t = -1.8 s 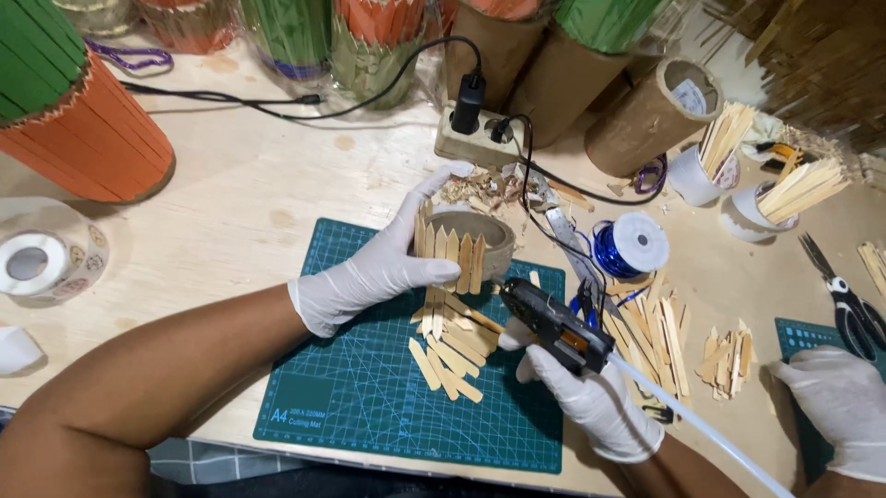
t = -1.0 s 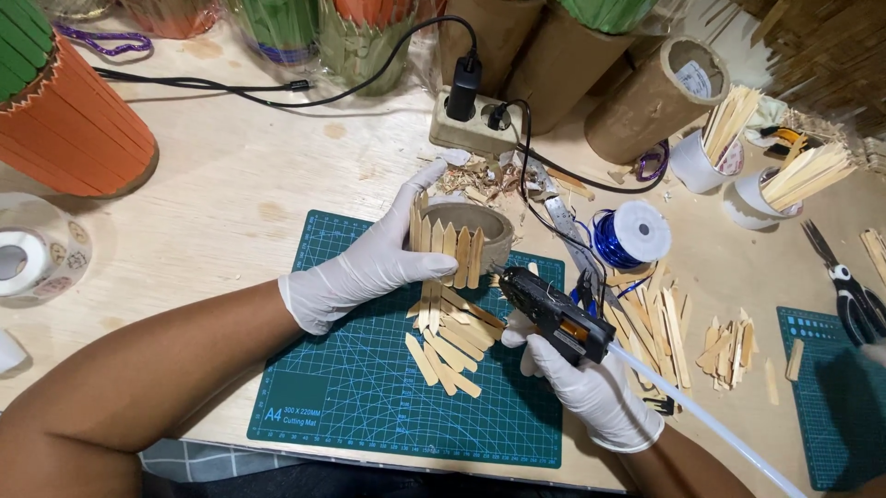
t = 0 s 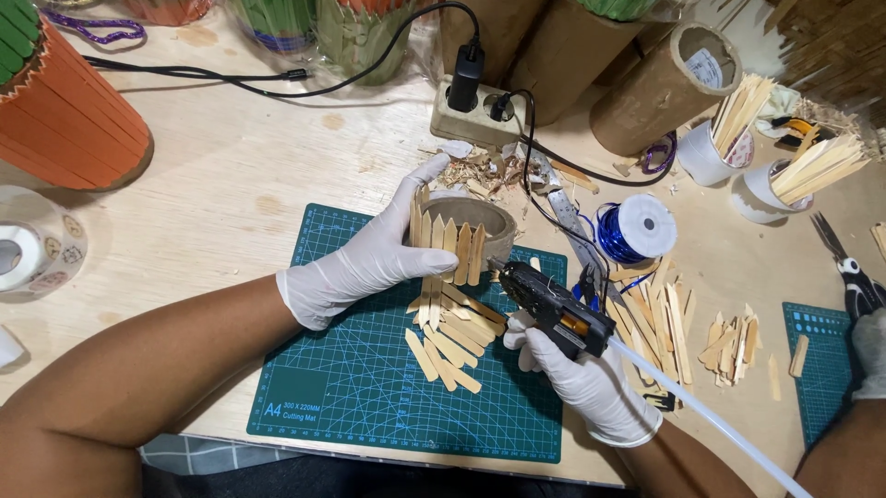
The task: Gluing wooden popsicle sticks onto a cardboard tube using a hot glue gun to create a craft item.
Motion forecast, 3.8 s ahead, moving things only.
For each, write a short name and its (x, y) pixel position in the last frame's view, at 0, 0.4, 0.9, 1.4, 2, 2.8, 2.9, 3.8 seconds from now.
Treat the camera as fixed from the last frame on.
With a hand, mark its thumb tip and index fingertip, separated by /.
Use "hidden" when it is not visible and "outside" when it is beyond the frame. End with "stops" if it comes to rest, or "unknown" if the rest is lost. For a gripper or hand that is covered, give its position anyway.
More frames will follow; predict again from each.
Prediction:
black hot glue gun: (558, 308) (558, 309) (545, 313) (664, 218) (670, 221) stops
right hand: (528, 331)/(515, 313) (524, 330)/(514, 316) (530, 333)/(524, 305) (659, 246)/(672, 213) (489, 401)/(451, 361) (435, 391)/(396, 353) (431, 392)/(389, 354) (465, 417)/(431, 387)

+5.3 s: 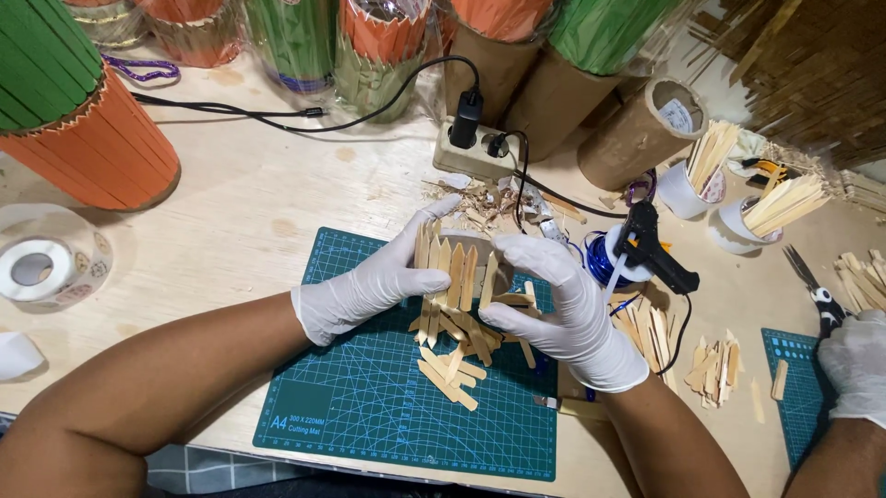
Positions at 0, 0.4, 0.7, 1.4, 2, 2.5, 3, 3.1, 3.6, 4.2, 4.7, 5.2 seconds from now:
cardboard ring with pointed sticks: (464, 266) (463, 266) (462, 267) (462, 268) (460, 269) (460, 268) (459, 268) (458, 268) (459, 266) (447, 247) stops
pointed wooden popsicle stick: (489, 281) (488, 282) (487, 284) (484, 285) (483, 286) (483, 286) (482, 286) (482, 286) (481, 278) (468, 254) stops
left hand: (452, 288)/(459, 203) (457, 293)/(460, 202) (456, 291)/(456, 202) (459, 295)/(457, 202) (458, 293)/(457, 202) (461, 295)/(458, 202) (461, 293)/(456, 201) (460, 295)/(456, 202) (453, 292)/(450, 190) (429, 263)/(432, 177) stops
right hand: (475, 298)/(505, 241) (473, 299)/(495, 251) (473, 298)/(491, 252) (470, 297)/(487, 254) (469, 299)/(485, 254) (471, 298)/(486, 254) (470, 299)/(483, 254) (471, 298)/(481, 255) (531, 294)/(528, 263) (518, 364)/(472, 332) (562, 366)/(522, 354) (516, 355)/(470, 320)

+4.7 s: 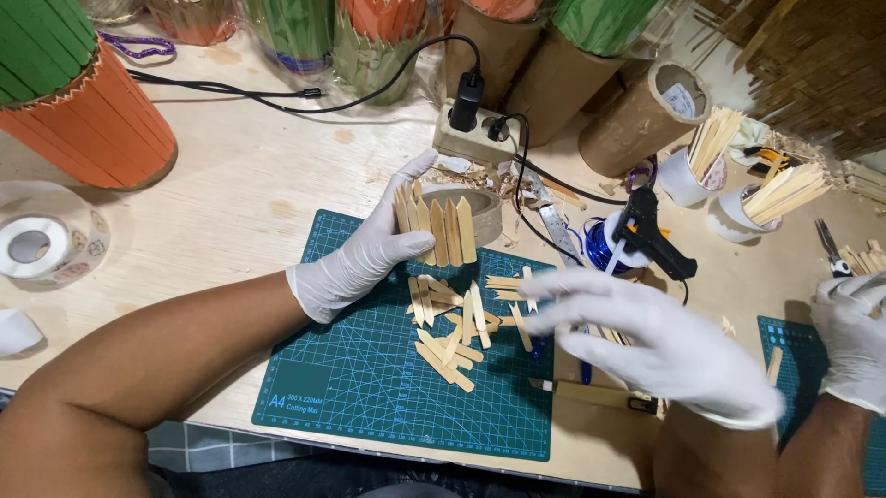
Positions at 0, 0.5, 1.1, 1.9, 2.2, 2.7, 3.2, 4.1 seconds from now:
cardboard ring with pointed sticks: (447, 224) (447, 224) (451, 232) (455, 223) (461, 247) (463, 235) (460, 242) (459, 244)
black hot glue gun: (647, 232) (647, 232) (647, 232) (650, 209) (700, 179) (575, 266) (570, 279) (561, 287)
pointed wooden popsicle stick: (467, 231) (466, 231) (467, 238) (469, 235) (473, 258) (478, 246) (473, 254) (472, 255)
left hand: (430, 237)/(432, 156) (430, 239)/(433, 158) (430, 243)/(443, 164) (436, 234)/(454, 157) (443, 251)/(456, 174) stops
right hand: (563, 343)/(523, 332) (517, 332)/(471, 298) (654, 285)/(611, 257) (654, 236)/(638, 201) (683, 253)/(671, 164) (538, 395)/(523, 329) (526, 322)/(509, 318) (523, 332)/(507, 322)

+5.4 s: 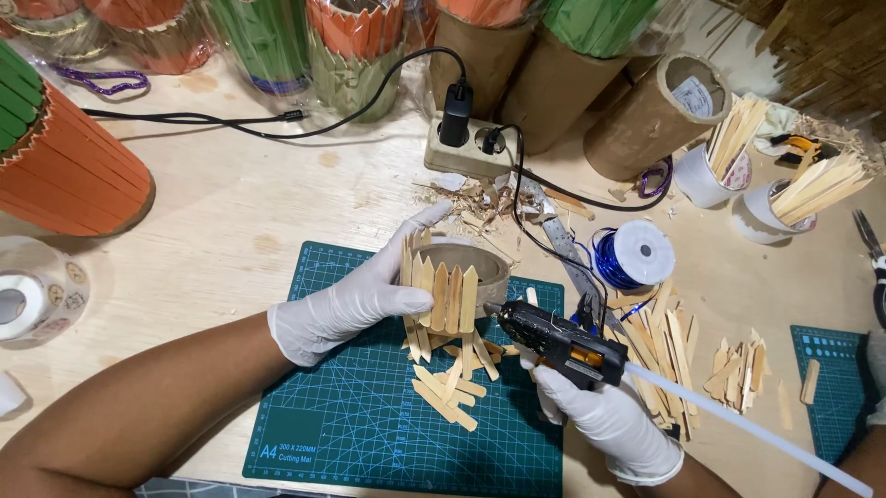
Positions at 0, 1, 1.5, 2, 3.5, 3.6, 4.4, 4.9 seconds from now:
cardboard ring with pointed sticks: (455, 285) (457, 283) (457, 279) (457, 280) (436, 220) (433, 217) (437, 231) (444, 250)
black hot glue gun: (563, 344) (562, 344) (561, 342) (560, 341) (670, 254) stops
pointed wooden popsicle stick: (468, 299) (469, 298) (468, 294) (469, 295) (425, 213) (427, 210) (434, 229) (447, 254)
pointed wooden popsicle stick: hidden hidden hidden hidden hidden hidden (475, 354) (511, 344)
left hand: (429, 300)/(449, 204) (431, 296)/(449, 203) (435, 303)/(452, 201) (436, 304)/(453, 200) (396, 215)/(428, 189) (393, 211)/(421, 183) (405, 222)/(419, 186) (416, 263)/(427, 192)

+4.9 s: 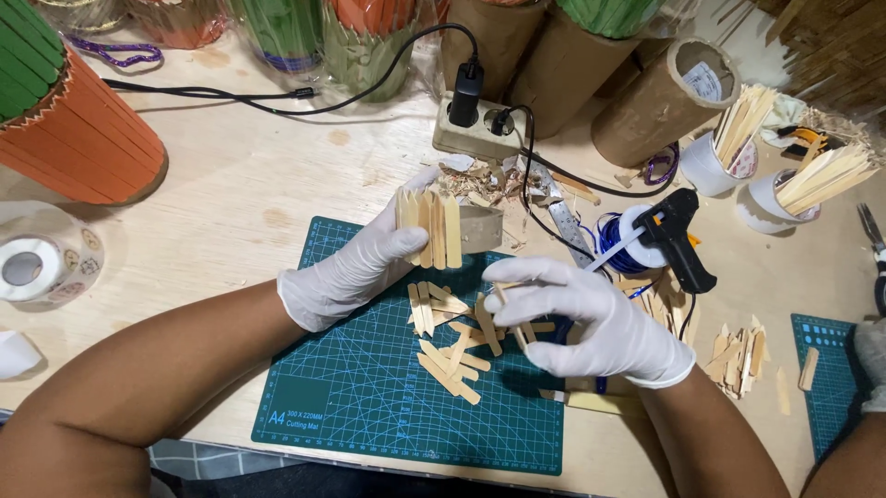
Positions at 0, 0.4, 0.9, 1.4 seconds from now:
cardboard ring with pointed sticks: (450, 228) (453, 242) (457, 248) (458, 250)
pointed wooden popsicle stick: (453, 232) (456, 250) (462, 255) (468, 263)
pointed wooden popsicle stick: (514, 318) (531, 324) (530, 293) (498, 272)
left hand: (423, 237)/(434, 172) (430, 256)/(444, 178) (439, 265)/(449, 180) (448, 274)/(453, 181)
right hand: (522, 357)/(498, 324) (539, 366)/(524, 323) (530, 349)/(520, 276) (485, 295)/(504, 225)

